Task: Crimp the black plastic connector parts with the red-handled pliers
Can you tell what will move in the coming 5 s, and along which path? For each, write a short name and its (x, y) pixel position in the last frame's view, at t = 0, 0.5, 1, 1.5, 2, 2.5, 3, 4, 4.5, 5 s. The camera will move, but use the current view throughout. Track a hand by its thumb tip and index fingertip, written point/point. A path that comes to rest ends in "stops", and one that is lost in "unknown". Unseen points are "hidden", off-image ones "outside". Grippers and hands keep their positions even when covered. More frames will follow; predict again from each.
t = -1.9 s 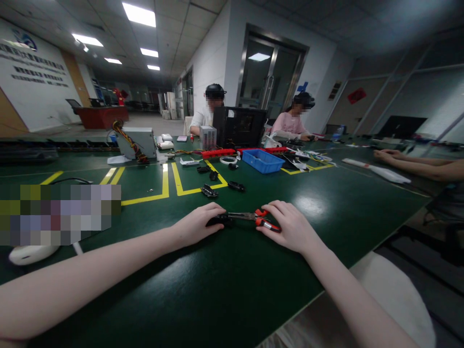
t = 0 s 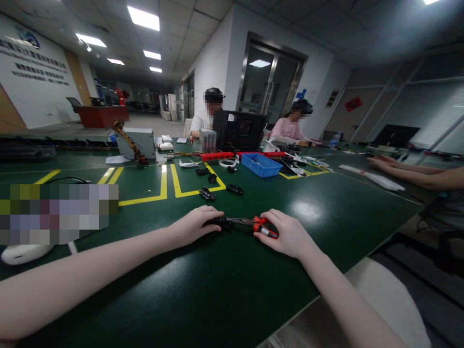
left hand: (220, 227)/(227, 214) (219, 227)/(227, 216) (220, 227)/(227, 216) (222, 232)/(227, 215) (225, 241)/(226, 223) (225, 237)/(225, 225) (224, 238)/(225, 224) (225, 240)/(228, 229) stops
right hand: (258, 232)/(260, 221) (258, 232)/(260, 219) (258, 232)/(262, 218) (258, 232)/(262, 218) (257, 235)/(260, 219) (257, 234)/(259, 219) (258, 235)/(260, 220) (273, 226)/(260, 214) (272, 228)/(261, 217) (269, 228)/(260, 214)

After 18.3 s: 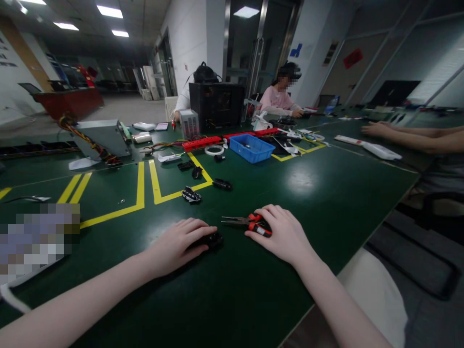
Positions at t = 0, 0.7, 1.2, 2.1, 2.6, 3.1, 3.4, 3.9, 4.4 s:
red-handled needle-nose pliers: (253, 223) (256, 225) (256, 226) (251, 259) (249, 264) (247, 267) (246, 267) (245, 264) (246, 263)
black plastic connector part: (208, 240) (209, 244) (206, 242) (197, 249) (194, 251) (194, 254) (194, 250) (194, 251) (196, 246)
left hand: (205, 246)/(218, 230) (204, 247)/(220, 234) (202, 246)/(218, 235) (205, 267)/(207, 253) (203, 266)/(208, 254) (202, 275)/(208, 256) (204, 270)/(208, 244) (204, 271)/(217, 238) (205, 267)/(214, 238)
right hand: (248, 230)/(255, 216) (250, 233)/(255, 217) (256, 238)/(263, 217) (251, 268)/(259, 250) (248, 274)/(255, 254) (245, 279)/(252, 257) (245, 280)/(250, 258) (245, 277)/(250, 256) (243, 276)/(252, 251)

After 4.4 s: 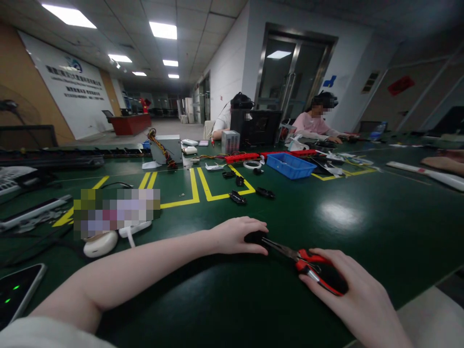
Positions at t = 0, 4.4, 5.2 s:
red-handled needle-nose pliers: (305, 262) (319, 284) (328, 274)
black plastic connector part: (255, 238) (227, 249) (247, 252)

